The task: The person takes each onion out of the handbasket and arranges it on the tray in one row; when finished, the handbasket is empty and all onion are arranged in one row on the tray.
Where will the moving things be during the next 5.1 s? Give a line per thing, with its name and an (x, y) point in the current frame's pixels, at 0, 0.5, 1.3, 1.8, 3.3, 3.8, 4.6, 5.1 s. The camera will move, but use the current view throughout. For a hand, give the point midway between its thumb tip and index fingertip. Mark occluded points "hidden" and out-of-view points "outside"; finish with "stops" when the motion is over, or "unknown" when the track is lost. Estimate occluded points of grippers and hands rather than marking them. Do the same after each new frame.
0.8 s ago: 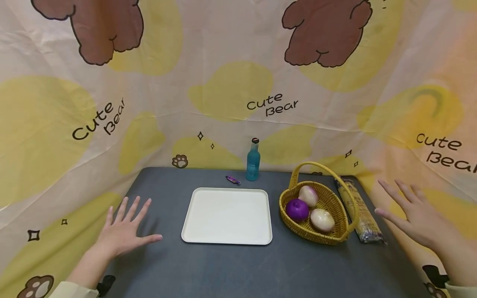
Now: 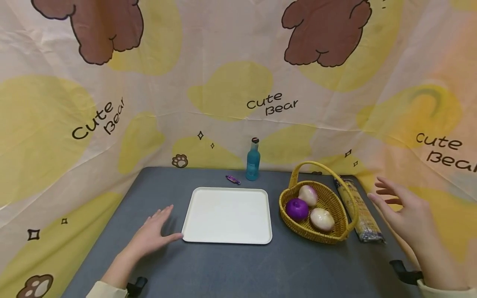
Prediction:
purple onion: (297, 210) (297, 210) (297, 210) (297, 210) (295, 208) (293, 209) (296, 201) (290, 196)
left hand: (174, 221) (185, 223) (192, 226) stops
right hand: (371, 188) (365, 190) (318, 200) (302, 202) (290, 206) (290, 207) (292, 199) (288, 195)

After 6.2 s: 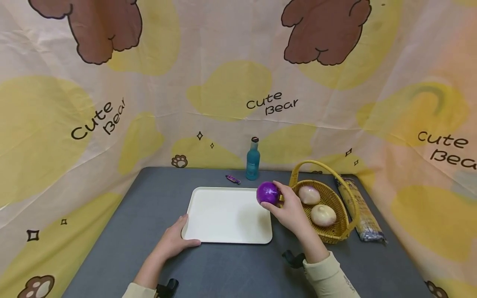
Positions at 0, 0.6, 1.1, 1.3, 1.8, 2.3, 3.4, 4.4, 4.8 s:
purple onion: (268, 194) (252, 195) (245, 196) (239, 195) (228, 195) (218, 200) (206, 205) stops
right hand: (264, 193) (249, 194) (241, 194) (234, 193) (224, 193) (214, 198) (201, 202) (201, 203) (204, 200)

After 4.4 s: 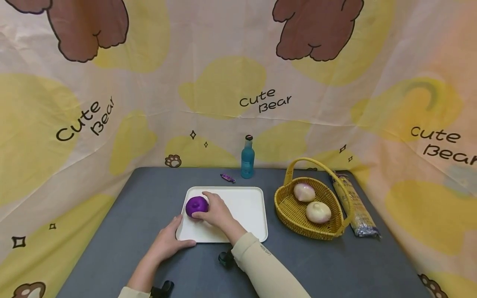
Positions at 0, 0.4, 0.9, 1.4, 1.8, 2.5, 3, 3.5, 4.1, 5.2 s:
right hand: (195, 203) (198, 200) (203, 195) (212, 192) (222, 190) (241, 188) (256, 185) (274, 187) (293, 187) (310, 200)

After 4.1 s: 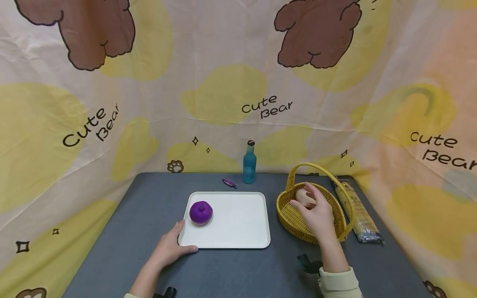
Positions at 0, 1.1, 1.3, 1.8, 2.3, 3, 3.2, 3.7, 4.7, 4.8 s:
cream-white onion: hidden (319, 215) (318, 216) (317, 216) (315, 212) (309, 204) (305, 201) (294, 201) (269, 203) (267, 203)
right hand: (295, 192) (312, 204) (312, 207) (315, 213) (313, 210) (306, 199) (303, 198) (292, 198) (267, 201) (265, 201)

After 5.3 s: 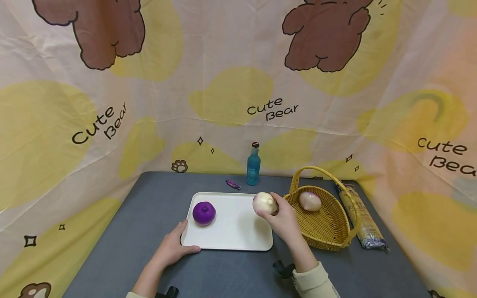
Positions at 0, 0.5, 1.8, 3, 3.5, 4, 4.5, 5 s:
cream-white onion: (265, 204) (256, 203) (233, 210) stops
right hand: (261, 203) (252, 201) (229, 207) (228, 210) (230, 204) (237, 197) (246, 193) (259, 193)

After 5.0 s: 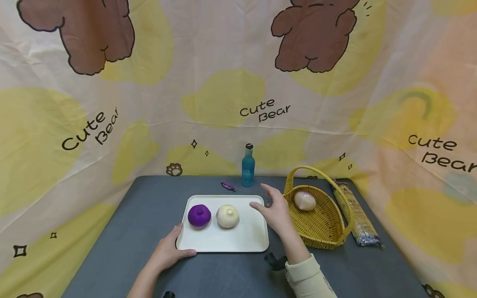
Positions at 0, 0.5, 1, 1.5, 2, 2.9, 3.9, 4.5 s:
pink-tinged white onion: (305, 200) (305, 200) (305, 200) (305, 200) (304, 202) (303, 200) (286, 199) (265, 203)
right hand: (253, 194) (267, 196) (284, 195) (294, 196) (302, 200) (300, 198) (284, 197) (261, 202)

